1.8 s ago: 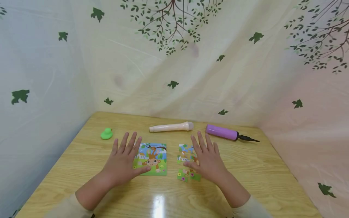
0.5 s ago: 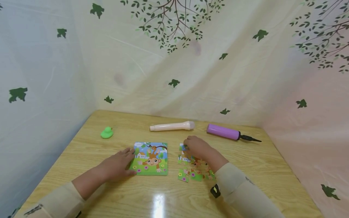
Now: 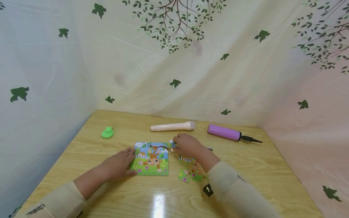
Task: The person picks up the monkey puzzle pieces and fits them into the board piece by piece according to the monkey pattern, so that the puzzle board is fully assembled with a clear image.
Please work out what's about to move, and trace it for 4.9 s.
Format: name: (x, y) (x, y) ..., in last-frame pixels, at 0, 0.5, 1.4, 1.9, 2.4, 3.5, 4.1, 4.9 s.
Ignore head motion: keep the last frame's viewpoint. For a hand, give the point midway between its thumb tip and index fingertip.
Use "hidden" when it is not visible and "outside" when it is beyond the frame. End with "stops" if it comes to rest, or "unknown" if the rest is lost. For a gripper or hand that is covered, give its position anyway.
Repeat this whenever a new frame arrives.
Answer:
puzzle corner piece with cloud and leaves: (172, 145) (144, 146) (140, 147) stops
puzzle piece with branch and monkey tail: hidden (196, 151) (196, 151) (196, 151) hidden (196, 150) (195, 149) (170, 149)
right hand: (175, 147) (150, 149) (143, 151) (144, 149) (158, 139) (199, 150) (197, 146) (170, 145)

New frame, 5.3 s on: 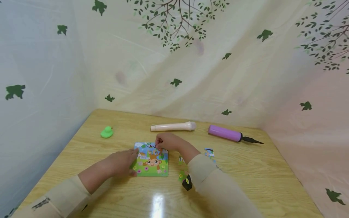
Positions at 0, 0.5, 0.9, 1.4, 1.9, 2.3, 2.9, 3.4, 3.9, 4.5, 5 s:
puzzle corner piece with branch and sky: (209, 153) (209, 153) (209, 153) (209, 153) (209, 153) (209, 153) (209, 153) (209, 152) (204, 147) (171, 146) (162, 148)
right hand: (157, 146) (151, 146) (151, 147) (151, 150) (152, 152) (161, 147) (204, 146) (207, 152) (201, 147) (168, 146) (159, 149)

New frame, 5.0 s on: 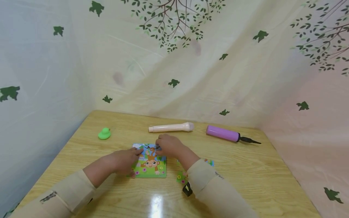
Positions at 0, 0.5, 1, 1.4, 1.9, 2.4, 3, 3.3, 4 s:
puzzle piece with small white house: (183, 161) (183, 161) (183, 161) (183, 161) (183, 161) (182, 161) (178, 159) (169, 157) (140, 159)
right hand: (157, 150) (155, 152) (154, 151) (156, 150) (180, 153) (186, 163) (183, 161) (171, 158) (146, 161)

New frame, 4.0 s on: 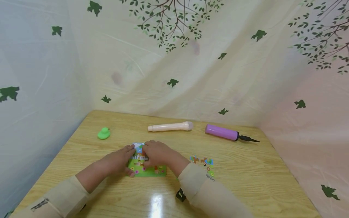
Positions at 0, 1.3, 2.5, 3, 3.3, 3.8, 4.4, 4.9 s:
puzzle piece with monkey face: (195, 160) (195, 160) (195, 160) (196, 163) (195, 163) (193, 160) (179, 154) (158, 157)
right hand: (145, 160) (143, 157) (193, 154) (198, 163) (198, 163) (196, 162) (181, 154) (162, 154)

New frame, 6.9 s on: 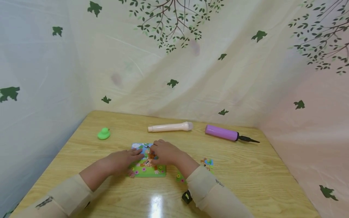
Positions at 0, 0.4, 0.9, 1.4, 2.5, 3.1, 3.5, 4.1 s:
puzzle piece with monkey ear and tree: hidden hidden hidden hidden hidden (206, 159) (205, 159) (196, 153)
right hand: (151, 159) (151, 159) (152, 160) (151, 160) (178, 149) (203, 162) (203, 161) (193, 153)

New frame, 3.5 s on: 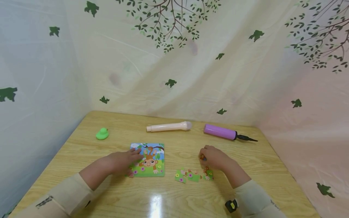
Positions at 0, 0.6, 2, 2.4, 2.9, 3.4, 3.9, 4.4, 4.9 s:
puzzle piece with monkey ear and tree: (203, 158) (194, 152) (155, 158) (155, 158) (155, 159) (156, 158) (158, 157) (158, 157) hidden
green puzzle corner piece with flowers: (181, 176) (181, 176) (181, 176) (181, 176) (181, 176) (181, 176) (181, 176) (175, 173) (157, 168)
right hand: (201, 160) (191, 153) (151, 159) (151, 160) (152, 160) (153, 160) (176, 172) (176, 174) (157, 165)

